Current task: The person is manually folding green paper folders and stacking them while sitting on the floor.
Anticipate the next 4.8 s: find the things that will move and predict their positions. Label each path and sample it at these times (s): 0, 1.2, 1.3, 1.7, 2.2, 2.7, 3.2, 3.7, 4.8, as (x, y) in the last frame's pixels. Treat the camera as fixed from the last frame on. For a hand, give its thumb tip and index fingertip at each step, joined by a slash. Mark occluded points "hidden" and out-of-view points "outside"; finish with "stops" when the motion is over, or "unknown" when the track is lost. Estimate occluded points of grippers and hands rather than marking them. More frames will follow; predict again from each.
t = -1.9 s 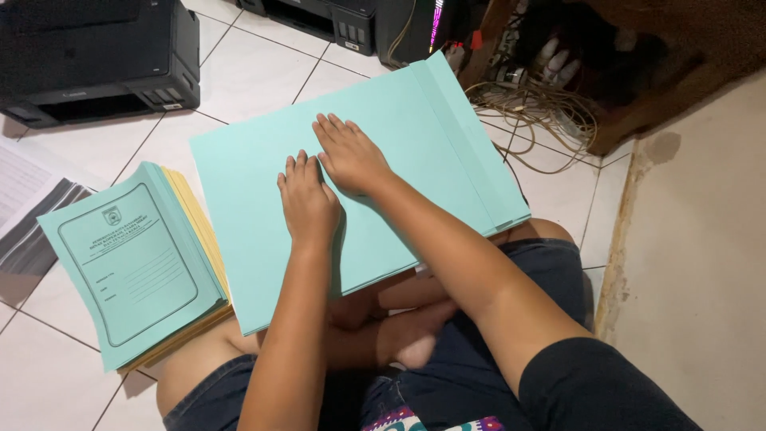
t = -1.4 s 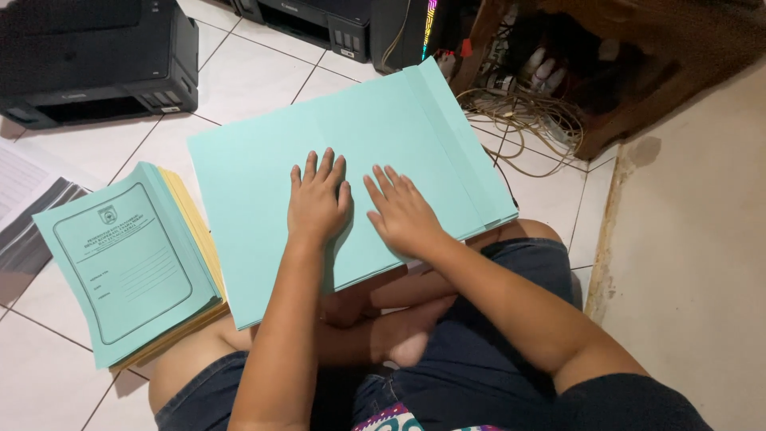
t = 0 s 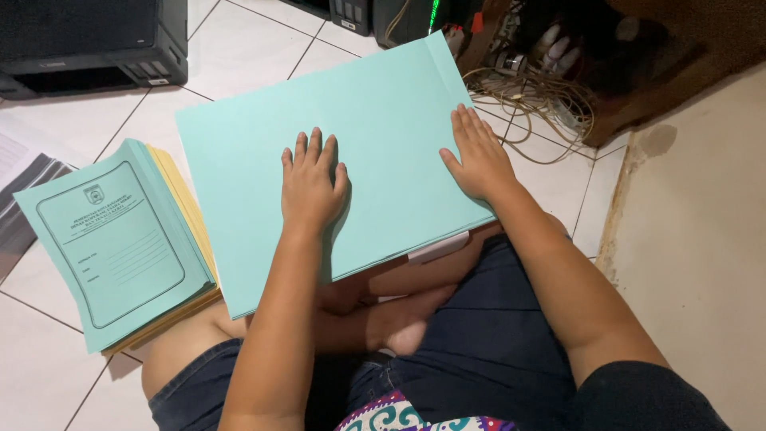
stack of large unfolded green folder sheets: (337, 176) (339, 174) (341, 173) (336, 178) (335, 181) (343, 178) (350, 176) (358, 163) (356, 170)
left hand: (341, 166)/(332, 139) (338, 168)/(324, 139) (342, 170)/(326, 139) (341, 169)/(327, 138) (339, 167)/(323, 138) (326, 166)/(321, 141) (303, 163)/(306, 134) (305, 167)/(296, 138) (375, 185)/(362, 155)
right hand: (441, 147)/(456, 114) (431, 115)/(440, 76) (425, 103)/(434, 64) (412, 73)/(423, 40) (419, 97)/(432, 63) (421, 193)/(446, 153) (328, 181)/(321, 145) (330, 156)/(328, 118) (446, 125)/(457, 98)

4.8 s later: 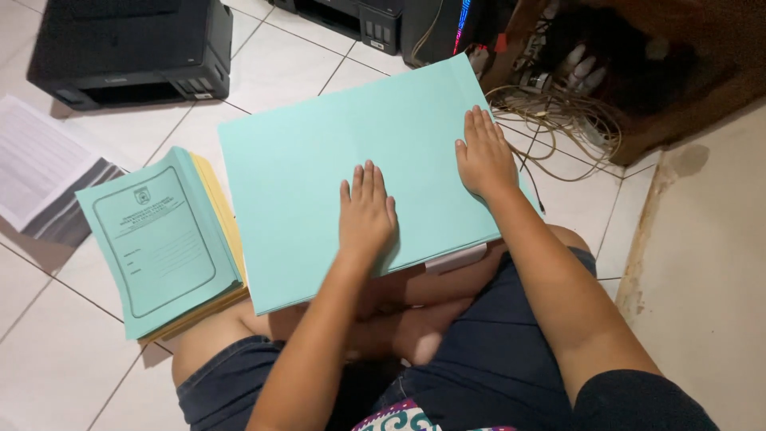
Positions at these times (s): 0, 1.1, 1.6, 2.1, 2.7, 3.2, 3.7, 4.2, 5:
stack of large unfolded green folder sheets: (371, 182) (376, 188) (376, 185) (375, 184) (370, 188) (376, 188) (387, 188) (386, 182) (368, 183)
left hand: (389, 197)/(377, 169) (367, 127)/(343, 107) (408, 226)/(387, 192) (380, 185)/(360, 160) (354, 121)/(335, 104) (370, 171)/(353, 145) (385, 239)/(377, 210) (368, 232)/(349, 203) (361, 232)/(339, 200)
right hand: (459, 141)/(470, 115) (458, 149)/(470, 121) (460, 145)/(473, 118) (462, 145)/(476, 119) (455, 151)/(472, 124) (453, 149)/(474, 123) (445, 163)/(467, 135) (354, 174)/(350, 146) (476, 162)/(487, 133)

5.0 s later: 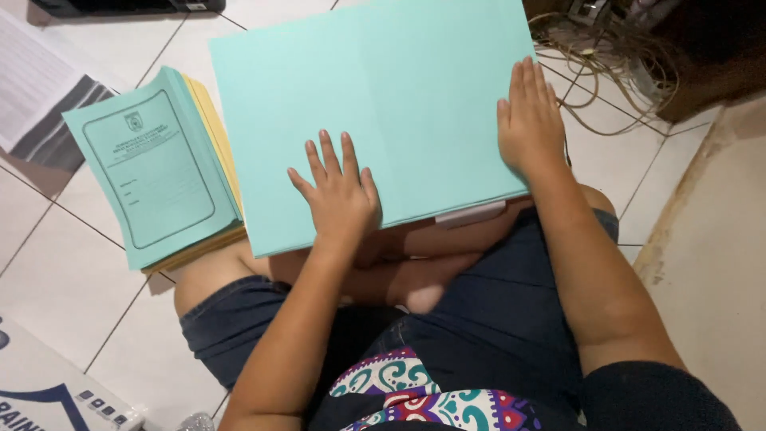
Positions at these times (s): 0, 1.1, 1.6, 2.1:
stack of large unfolded green folder sheets: (377, 117) (366, 105) (381, 95) (352, 111)
left hand: (367, 173)/(343, 134) (389, 50)/(381, 16) (245, 126)/(210, 124) (240, 157)/(235, 148)
right hand: (502, 99)/(520, 63) (510, 208)/(511, 134) (461, 170)/(494, 127) (356, 179)/(364, 135)

